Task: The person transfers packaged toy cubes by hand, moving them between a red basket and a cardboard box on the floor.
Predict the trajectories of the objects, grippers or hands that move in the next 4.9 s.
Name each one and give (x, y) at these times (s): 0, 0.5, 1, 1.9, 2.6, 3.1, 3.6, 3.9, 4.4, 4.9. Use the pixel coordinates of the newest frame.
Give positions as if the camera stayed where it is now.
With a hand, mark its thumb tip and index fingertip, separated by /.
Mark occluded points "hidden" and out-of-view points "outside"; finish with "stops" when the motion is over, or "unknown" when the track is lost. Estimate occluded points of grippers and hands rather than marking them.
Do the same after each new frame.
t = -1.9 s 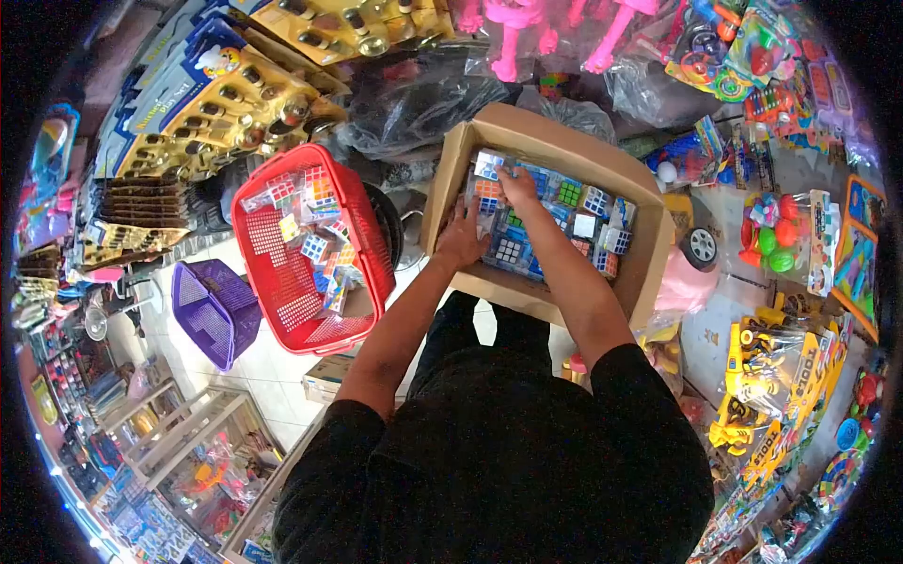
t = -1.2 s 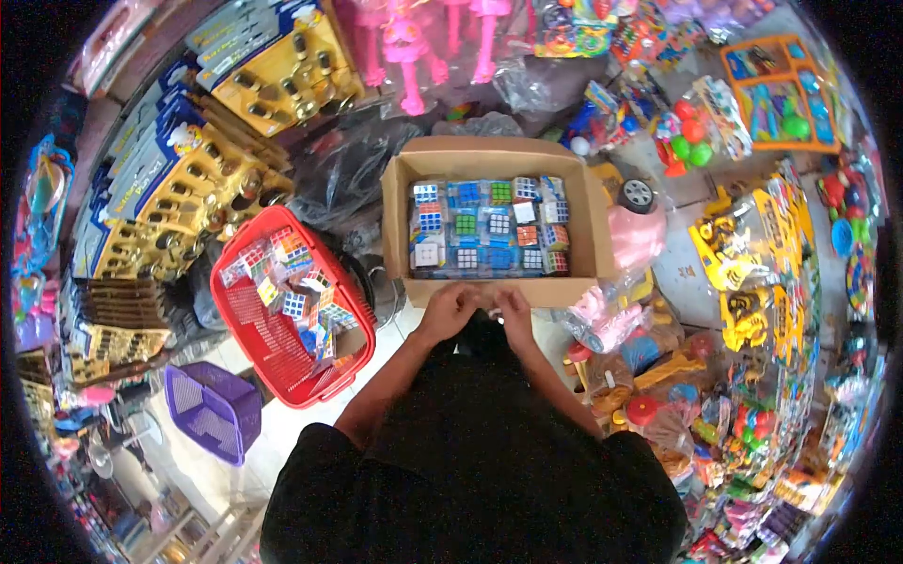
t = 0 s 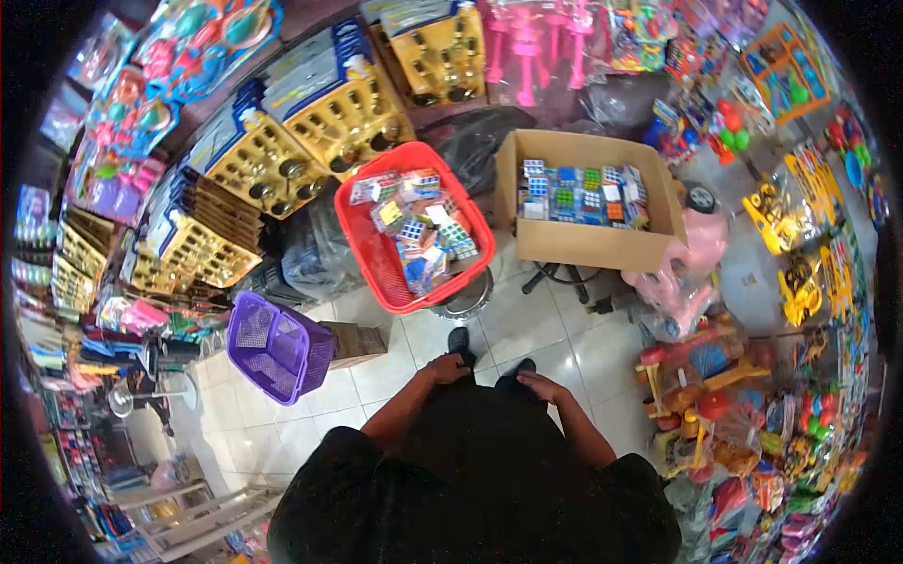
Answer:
green-faced cube in white packet: hidden hidden hidden (372, 212) (328, 213) (344, 217) (334, 211) hidden hidden hidden
red-faced cube in white and blue packet: hidden hidden hidden hidden (400, 251) (365, 240) (357, 224) (330, 220) (316, 225) (323, 226)
left hand: (471, 369)/(462, 365) (359, 264)/(370, 263) (347, 198)/(342, 189) (368, 221)/(368, 209) (319, 219)/(322, 213) (333, 235)/(343, 217) (332, 240)/(347, 222) (307, 236)/(321, 220) (296, 242)/(310, 227) (303, 246)/(314, 227)
right hand: (518, 378)/(519, 374) (394, 277)/(387, 279) (372, 228)/(380, 220) (406, 229)/(411, 224) (417, 252)/(415, 245) (378, 204)/(377, 206) (373, 192)/(373, 196) (378, 200)/(382, 200) (433, 295)/(431, 289) (395, 215)/(394, 218)

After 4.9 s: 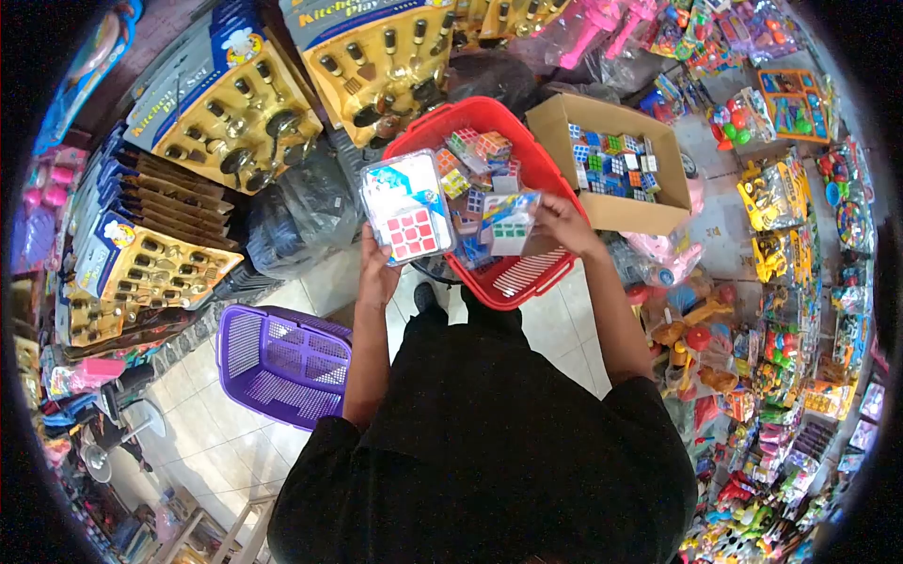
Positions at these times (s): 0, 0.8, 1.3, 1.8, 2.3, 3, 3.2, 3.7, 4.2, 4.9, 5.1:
green-faced cube in white packet: hidden (594, 240) (637, 247) (635, 180) (624, 183) (610, 187) (607, 188) (599, 190) (607, 186) stops
red-faced cube in white and blue packet: (408, 214) (612, 251) (646, 257) (642, 188) (613, 183) (607, 191) (619, 172) (601, 169) stops
white-faced cube in blue and yellow packet: (508, 226) (675, 264) (687, 266) (683, 192) (643, 158) (630, 163) (636, 152) (612, 145) (613, 150) (605, 137) (589, 140)
left hand: (387, 248)/(380, 213) (618, 276)/(605, 237) (654, 271)/(645, 246) (648, 194)/(633, 181) (618, 172)/(608, 175) (608, 177)/(597, 181) (615, 162)/(607, 166) (597, 165)/(587, 163) (612, 167)/(595, 162) (622, 173)/(609, 149) (622, 175)/(609, 150)
right hand: (533, 206)/(523, 206) (685, 281)/(684, 246) (698, 278)/(681, 262) (694, 198)/(677, 189) (653, 158)/(637, 158) (639, 160)/(626, 163) (647, 147)/(631, 151) (622, 141)/(607, 148) (622, 148)/(611, 154) (611, 134)/(607, 140) (596, 138)/(595, 141)

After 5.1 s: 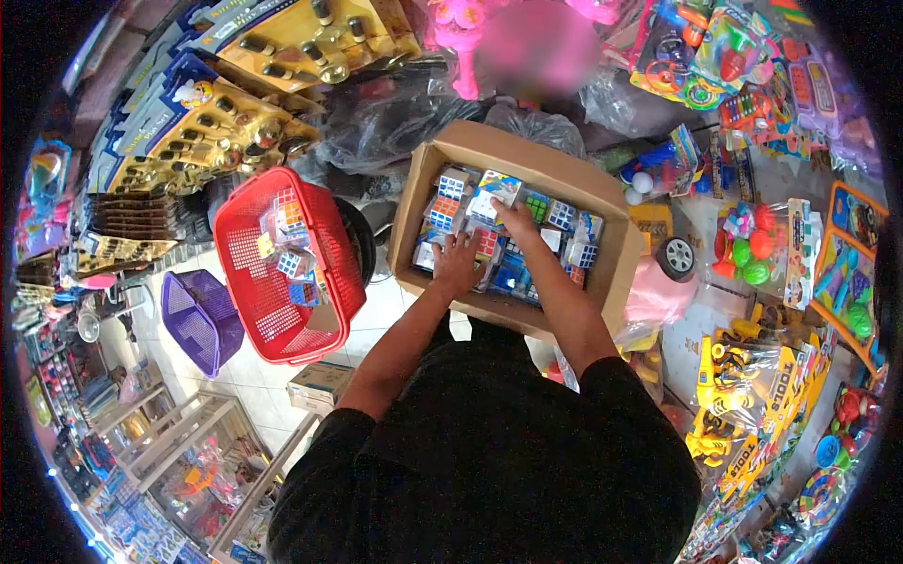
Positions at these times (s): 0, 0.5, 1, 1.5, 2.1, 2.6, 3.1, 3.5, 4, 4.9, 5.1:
orange-faced cube in blue Magic packet: hidden hidden hidden hidden hidden hidden (295, 319) (282, 330) (236, 314) (223, 265) (222, 264)
left hand: (483, 268)/(477, 229) (475, 272)/(468, 236) (443, 333)/(440, 329) (402, 363)/(402, 358) (367, 393)/(363, 384) (270, 373)/(283, 369) (296, 333)/(305, 319) (280, 329)/(282, 322) (227, 326)/(235, 302) (217, 280)/(219, 246) (215, 278)/(218, 244)
right hand: (493, 201)/(504, 202) (512, 207)/(517, 205) (468, 340)/(467, 329) (433, 383)/(438, 375) (407, 406)/(413, 395) (305, 405)/(300, 388) (287, 336)/(288, 317) (285, 344)/(284, 326) (248, 315)/(254, 305) (318, 304)/(337, 285) (302, 310)/(325, 294)

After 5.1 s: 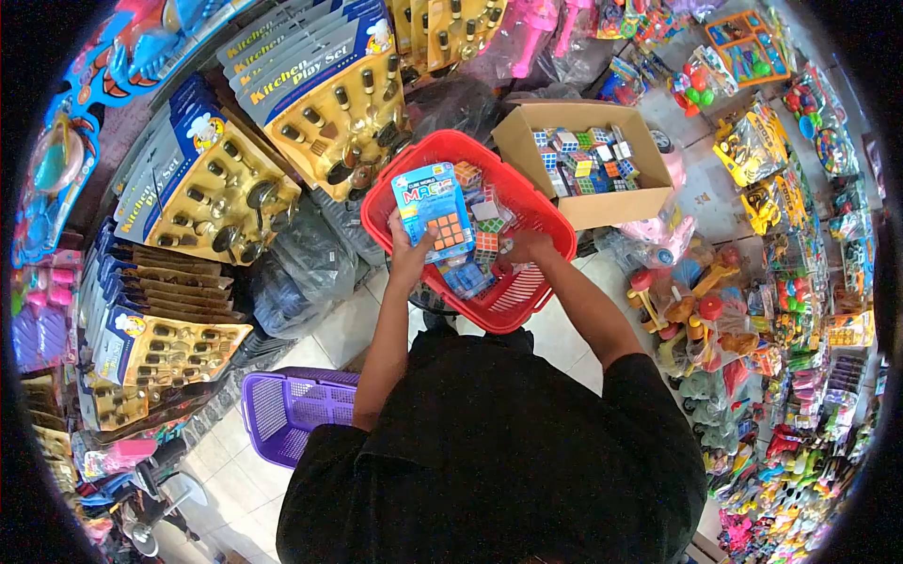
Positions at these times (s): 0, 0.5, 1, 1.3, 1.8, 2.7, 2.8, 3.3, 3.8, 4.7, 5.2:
orange-faced cube in blue Magic packet: (435, 214) hidden hidden hidden hidden hidden hidden hidden hidden (613, 187) (610, 182)
white-faced cube in blue Magic packet: hidden (460, 205) (423, 216) (421, 224) (552, 221) (657, 242) (656, 226) (644, 153) (610, 159) (600, 165) (610, 148)
orange-faced cube in clear wrapper: (487, 244) (487, 243) (487, 243) (494, 244) (632, 237) (681, 268) (682, 251) (668, 156) (636, 151) (624, 157) (618, 132)
left hand: (436, 228)/(409, 205) (466, 233)/(437, 205) (416, 234)/(395, 213) (413, 245)/(395, 222) (554, 242)/(525, 204) (663, 261)/(647, 227) (663, 246)/(645, 215) (653, 160)/(639, 152) (623, 165)/(617, 165) (607, 169)/(600, 177) (611, 136)/(607, 148)
right hand: (504, 263)/(512, 242) (476, 231)/(488, 209) (491, 257)/(488, 227) (502, 262)/(497, 237) (643, 255)/(641, 218) (699, 271)/(674, 259) (698, 254)/(675, 244) (682, 158)/(660, 157) (647, 144)/(631, 154) (635, 150)/(619, 164) (628, 127)/(611, 140)

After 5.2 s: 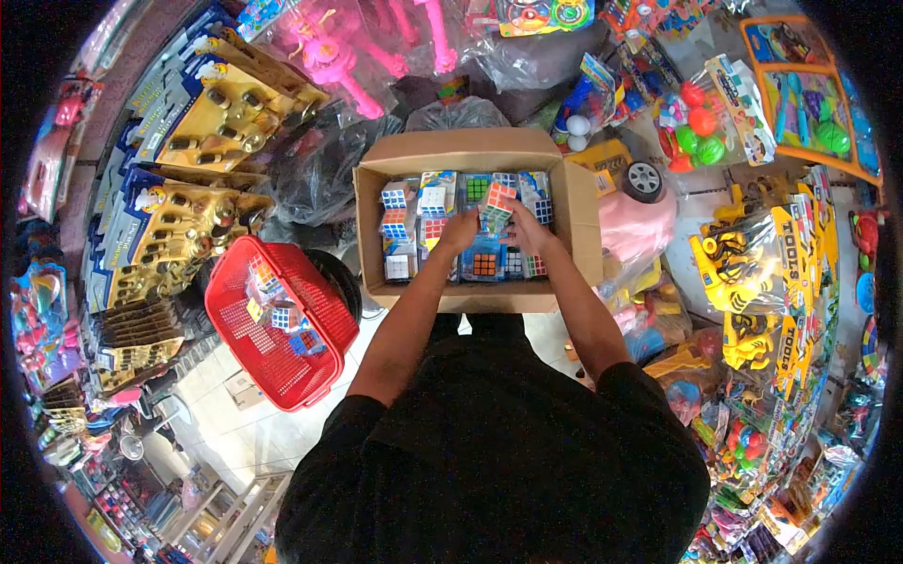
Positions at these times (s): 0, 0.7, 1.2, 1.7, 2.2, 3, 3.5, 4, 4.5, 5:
orange-faced cube in clear wrapper: (499, 200) (499, 195) (475, 176) stops
left hand: (477, 211)/(477, 223) (462, 200)/(459, 209) (463, 180)/(465, 185) (435, 224)/(448, 231) (438, 362)/(435, 358) (389, 415)/(387, 401) (348, 418)/(347, 407) (295, 427)/(301, 422) (227, 316)/(231, 302) (244, 317)/(247, 307)
right hand: (506, 199)/(494, 206) (500, 197)/(502, 204) (477, 187)/(488, 184) (486, 234)/(487, 227) (441, 373)/(455, 360) (400, 435)/(399, 427) (370, 437)/(371, 431) (320, 444)/(317, 436) (248, 364)/(254, 349) (248, 329)/(261, 319)

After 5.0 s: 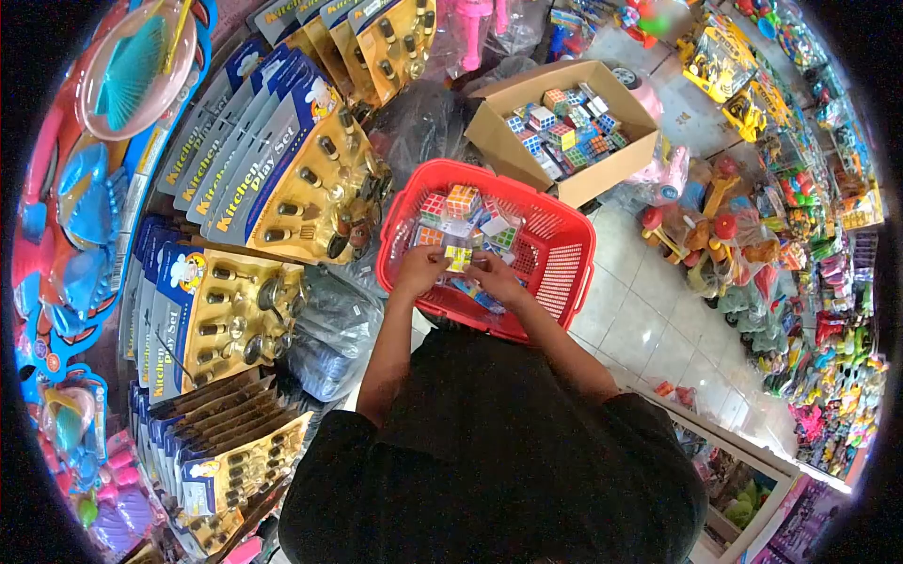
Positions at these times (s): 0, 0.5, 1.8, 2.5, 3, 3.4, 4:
yellow-faced cube in clear wrapper: (457, 258) (458, 244) (453, 283) (434, 284) (480, 271) hidden hidden
blue-faced cube in clear wrapper: hidden (489, 245) (457, 255) (432, 253) (480, 237) hidden hidden
red and blue cube in blue Magic packet: (490, 298) (490, 298) (490, 298) (505, 291) (574, 252) (640, 261) (689, 268)
left hand: (449, 263)/(443, 255) (451, 248)/(440, 235) (441, 257)/(443, 234) (415, 255)/(427, 244) (472, 242)/(468, 220) (615, 274)/(601, 247) (668, 275)/(656, 251)
right hand: (465, 269)/(469, 257) (492, 241)/(489, 237) (474, 276)/(480, 229) (505, 305)/(517, 276) (593, 280)/(602, 259) (661, 290)/(670, 270) (714, 284)/(702, 273)

